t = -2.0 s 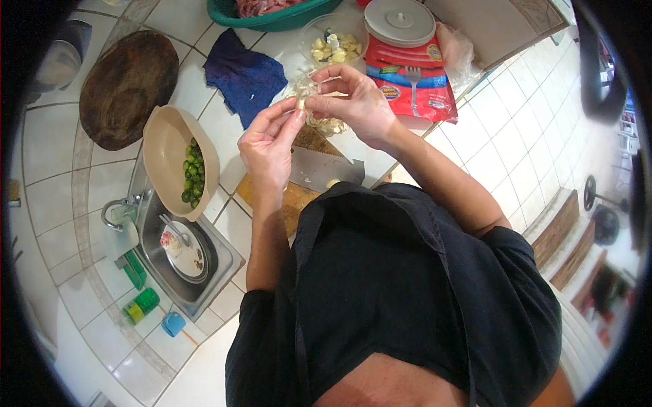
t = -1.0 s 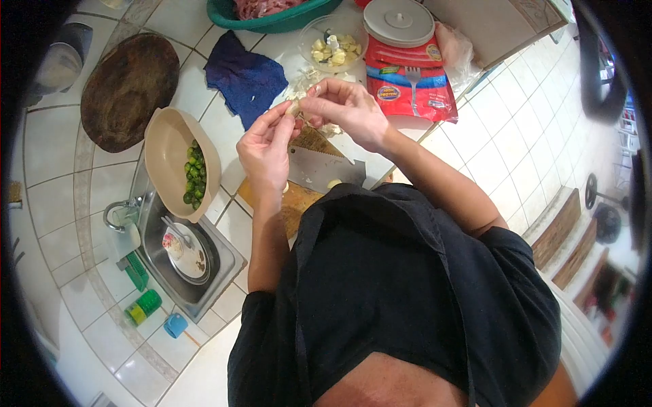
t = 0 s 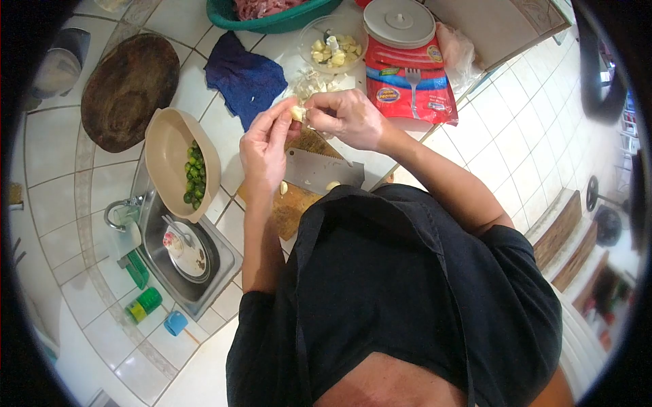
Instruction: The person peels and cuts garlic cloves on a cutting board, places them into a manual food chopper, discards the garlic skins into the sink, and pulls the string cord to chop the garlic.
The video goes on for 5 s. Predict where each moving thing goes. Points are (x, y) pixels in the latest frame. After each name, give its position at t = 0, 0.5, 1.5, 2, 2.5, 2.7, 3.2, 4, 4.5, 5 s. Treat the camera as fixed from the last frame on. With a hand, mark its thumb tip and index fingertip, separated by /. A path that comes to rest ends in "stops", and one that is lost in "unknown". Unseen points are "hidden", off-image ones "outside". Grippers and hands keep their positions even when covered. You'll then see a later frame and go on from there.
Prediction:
garlic clove: (297, 113) (289, 113) (281, 114) (282, 110) (284, 114) (284, 113) (294, 115) (293, 119) (294, 114) (285, 118)
left hand: (286, 113)/(292, 102) (293, 120)/(284, 105) (285, 122)/(253, 96) (287, 121)/(255, 95) (281, 119)/(276, 103) (286, 120)/(278, 104) (292, 123)/(287, 108) (290, 130)/(285, 114) (293, 125)/(287, 106) (278, 119)/(264, 102)
right hand: (310, 119)/(311, 118) (308, 110)/(307, 105) (320, 92)/(301, 85) (293, 106)/(288, 92) (290, 108)/(290, 108) (291, 112)/(288, 105) (299, 114)/(310, 98) (297, 118)/(309, 99) (302, 108)/(316, 97) (302, 107)/(316, 93)

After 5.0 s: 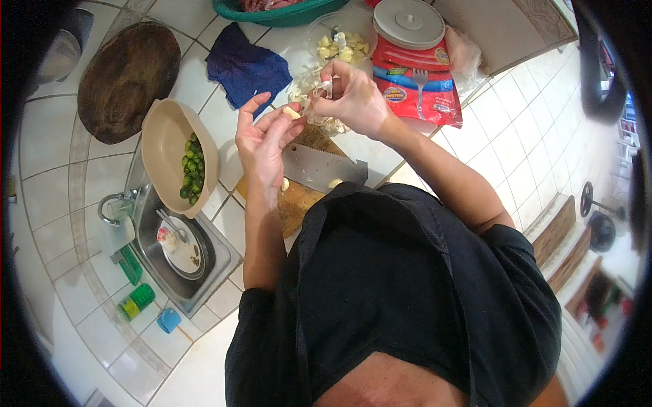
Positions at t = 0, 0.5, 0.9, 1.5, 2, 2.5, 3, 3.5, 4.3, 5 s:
steel cleaver: (324, 168) (324, 168) (324, 168) (324, 168) (319, 160) (327, 165) (302, 175) (294, 177) (285, 179) (282, 177)
garlic clove: (291, 113) (260, 134) (263, 189) (267, 196) (263, 201) hidden hidden hidden hidden hidden
garlic clove: (335, 182) (335, 182) (335, 182) (335, 182) (314, 175) (294, 168) (295, 170) (293, 169) (287, 174) hidden
left hand: (285, 113)/(270, 96) (255, 137)/(253, 122) (260, 193)/(255, 184) (264, 200)/(253, 189) (324, 202)/(325, 190) (286, 184)/(284, 175) (284, 182)/(281, 177) (283, 180)/(279, 178) (276, 189)/(272, 182) (272, 187)/(269, 181)
right hand: (311, 103)/(325, 89) (323, 81)/(300, 71) (314, 84)/(298, 81) (309, 76)/(303, 69) (345, 180)/(351, 156) (335, 190)/(350, 185) (322, 216)/(308, 186) (312, 216)/(296, 187) (311, 218)/(289, 189) (307, 213)/(286, 187)

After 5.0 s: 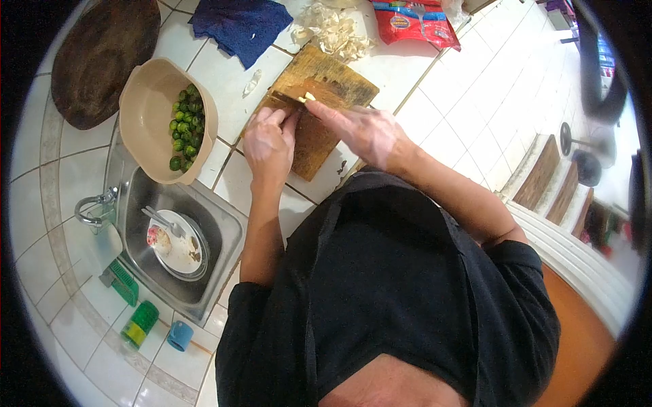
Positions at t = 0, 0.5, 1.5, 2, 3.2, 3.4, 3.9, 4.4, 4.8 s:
steel cleaver: (301, 105) (301, 119) (345, 99) (350, 93) (329, 116) (343, 114) stops
cut garlic pieces: (308, 97) (308, 97) (300, 107) (323, 62) hidden hidden hidden hidden hidden
left hand: (292, 116)/(286, 112) (291, 130)/(284, 124) (296, 126)/(279, 108) (320, 80)/(308, 58) (283, 17)/(271, 1) (280, 38)/(268, 24) (286, 20)/(273, 11) (294, 19)/(283, 12) outside
right hand: (342, 131)/(317, 101) (345, 151)/(317, 110) (369, 104)/(367, 83) (371, 88)/(367, 67) (358, 92)/(360, 78) outside outside outside outside

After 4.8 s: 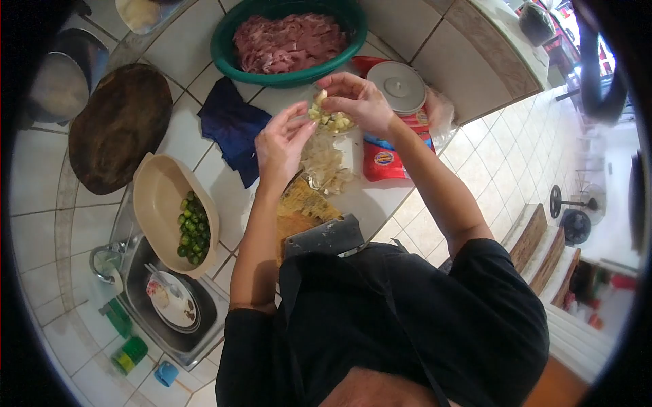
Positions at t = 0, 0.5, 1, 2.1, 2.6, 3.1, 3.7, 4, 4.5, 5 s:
round gray chopper lid: (397, 86) (397, 86) (389, 84) (411, 68) (430, 56) (407, 72) (437, 111) (438, 123) (434, 120) (431, 122)
left hand: (311, 124)/(303, 107) (324, 103)/(322, 94) (316, 112)/(311, 103) (336, 112)/(330, 96) (340, 106)/(337, 99) (321, 112)/(316, 100) (332, 112)/(330, 96) (336, 109)/(339, 96) (336, 104)/(336, 96) (336, 104)/(334, 94)
right hand: (326, 102)/(323, 90) (336, 92)/(332, 89) (370, 98)/(374, 62) (412, 79)/(407, 53) (441, 62)/(441, 35) (441, 66)/(438, 47) (473, 104)/(460, 92) (472, 114)/(458, 101) (471, 109)/(457, 96) (470, 109)/(455, 96)

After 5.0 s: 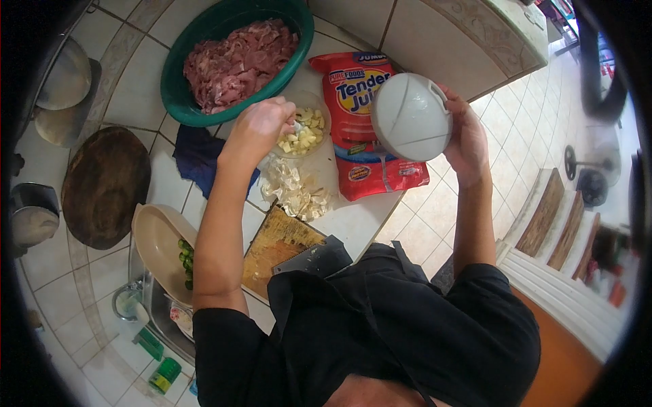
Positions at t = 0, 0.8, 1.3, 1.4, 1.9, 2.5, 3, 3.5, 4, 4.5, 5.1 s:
round gray chopper lid: (412, 117) (320, 119) (331, 94) (330, 98) (285, 128) (298, 117) (281, 146) (285, 155) (286, 152) (276, 162) (272, 150)
chopper blade with white shaft: (296, 127) (285, 129) (279, 130) (279, 130) hidden hidden hidden hidden hidden hidden hidden
left hand: (290, 127)/(285, 117) (269, 143)/(264, 130) (263, 149)/(246, 138) (259, 149)/(247, 140) (245, 143)/(235, 130) (270, 161)/(255, 143) (256, 162)/(250, 145) (268, 171)/(254, 155) (273, 181)/(244, 147) (297, 185)/(246, 146) (257, 158)/(247, 145)
right hand: (451, 102)/(432, 86) (352, 81)/(333, 84) (360, 65)/(307, 92) (372, 78)/(308, 99) (284, 138)/(295, 93) (330, 136)/(305, 110) (300, 179)/(302, 100) (308, 188)/(289, 118) (307, 185)/(289, 122) (290, 195)/(265, 133) (281, 167)/(269, 127)

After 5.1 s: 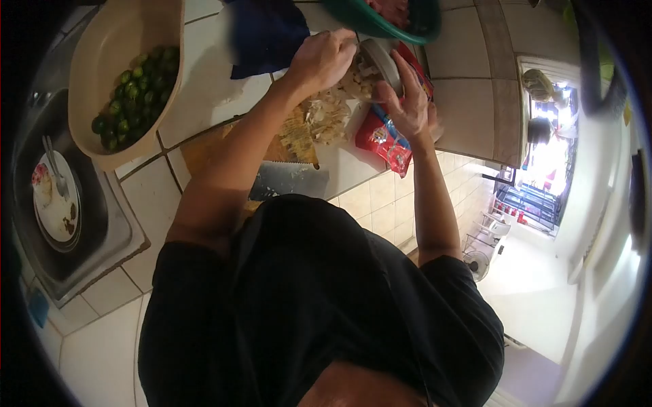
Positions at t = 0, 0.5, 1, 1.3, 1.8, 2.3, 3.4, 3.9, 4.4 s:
left hand: (365, 59)/(350, 41) (394, 48)/(380, 44) (391, 44)/(383, 45) (369, 57)/(355, 40) (365, 61)/(353, 43) (365, 68)/(351, 48) (371, 101)/(377, 28) (372, 99)/(374, 32) (363, 81)/(371, 32)
right hand: (380, 84)/(396, 55) (386, 83)/(395, 57) (387, 90)/(403, 46) (365, 95)/(392, 48) (363, 97)/(392, 50) (364, 101)/(393, 53) (377, 91)/(406, 43) (378, 87)/(398, 41) (386, 86)/(412, 54)

